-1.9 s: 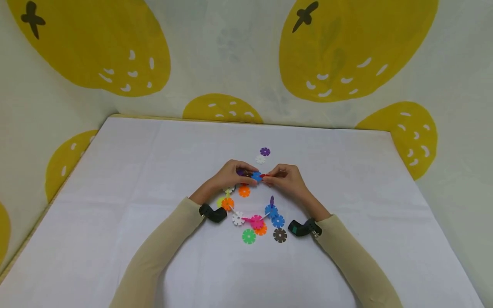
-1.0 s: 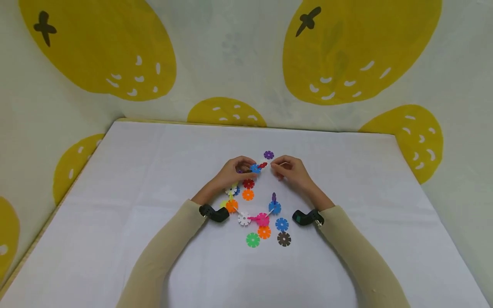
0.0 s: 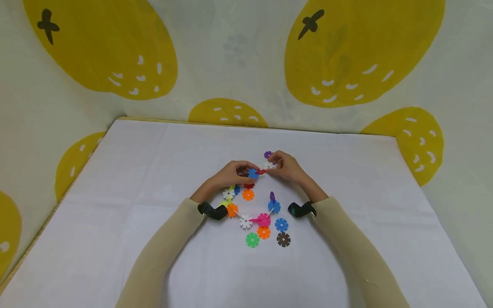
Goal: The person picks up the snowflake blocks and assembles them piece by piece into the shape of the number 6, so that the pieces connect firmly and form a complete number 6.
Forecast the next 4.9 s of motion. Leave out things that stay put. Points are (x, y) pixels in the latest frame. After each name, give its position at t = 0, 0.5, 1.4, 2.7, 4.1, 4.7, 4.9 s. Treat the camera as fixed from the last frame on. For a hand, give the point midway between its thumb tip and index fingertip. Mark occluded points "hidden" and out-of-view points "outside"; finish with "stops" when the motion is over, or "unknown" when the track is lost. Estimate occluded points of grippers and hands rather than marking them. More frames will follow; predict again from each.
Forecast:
red snowflake block: (261, 172) (262, 173) (262, 174) (262, 177) (253, 180) (254, 176) (253, 173)
white snowflake block: (269, 165) (270, 173) (271, 175) (268, 179) (261, 181) (262, 179) (261, 176)
right hand: (274, 166) (276, 168) (276, 171) (274, 174) (275, 180) stops

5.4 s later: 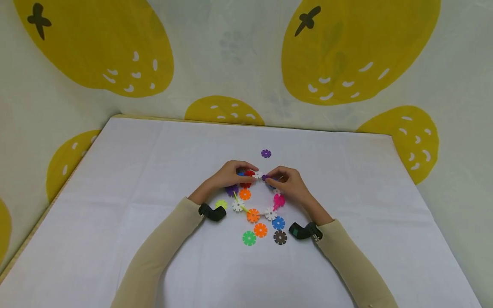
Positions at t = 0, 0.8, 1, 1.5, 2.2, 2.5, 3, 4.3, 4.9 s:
red snowflake block: (250, 173) (250, 175) (250, 175) (249, 173) (252, 176) (252, 176) (253, 175) (260, 175) (264, 174)
white snowflake block: (257, 175) (259, 177) (258, 177) (257, 175) (259, 176) (259, 177) (260, 175) (266, 178) (270, 178)
left hand: (261, 176) (263, 177) (262, 178) (262, 176) (264, 177) (264, 178) (265, 175) (249, 182) (252, 183)
right hand: (271, 179) (270, 182) (272, 181) (273, 180) (272, 181) (271, 181) (271, 179) (257, 179) (260, 177)

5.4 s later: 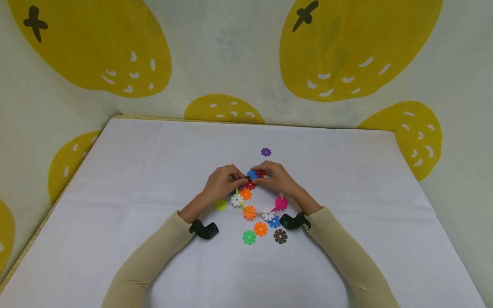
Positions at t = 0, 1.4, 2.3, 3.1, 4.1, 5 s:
left hand: (251, 181) (253, 176) (252, 174) (252, 175) (252, 173) (258, 173)
right hand: (257, 176) (258, 173) (258, 170) (257, 172) (256, 172) (274, 155)

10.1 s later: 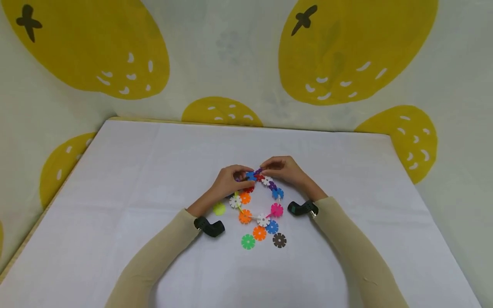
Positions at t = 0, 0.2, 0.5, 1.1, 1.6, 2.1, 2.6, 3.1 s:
blue snowflake block: (272, 227) (272, 227) (272, 227) (272, 227) (272, 227) (273, 226) (281, 232) (281, 209)
right hand: (267, 170) (272, 170) (281, 174) (289, 197) (282, 225) (279, 229) (288, 229) (287, 207)

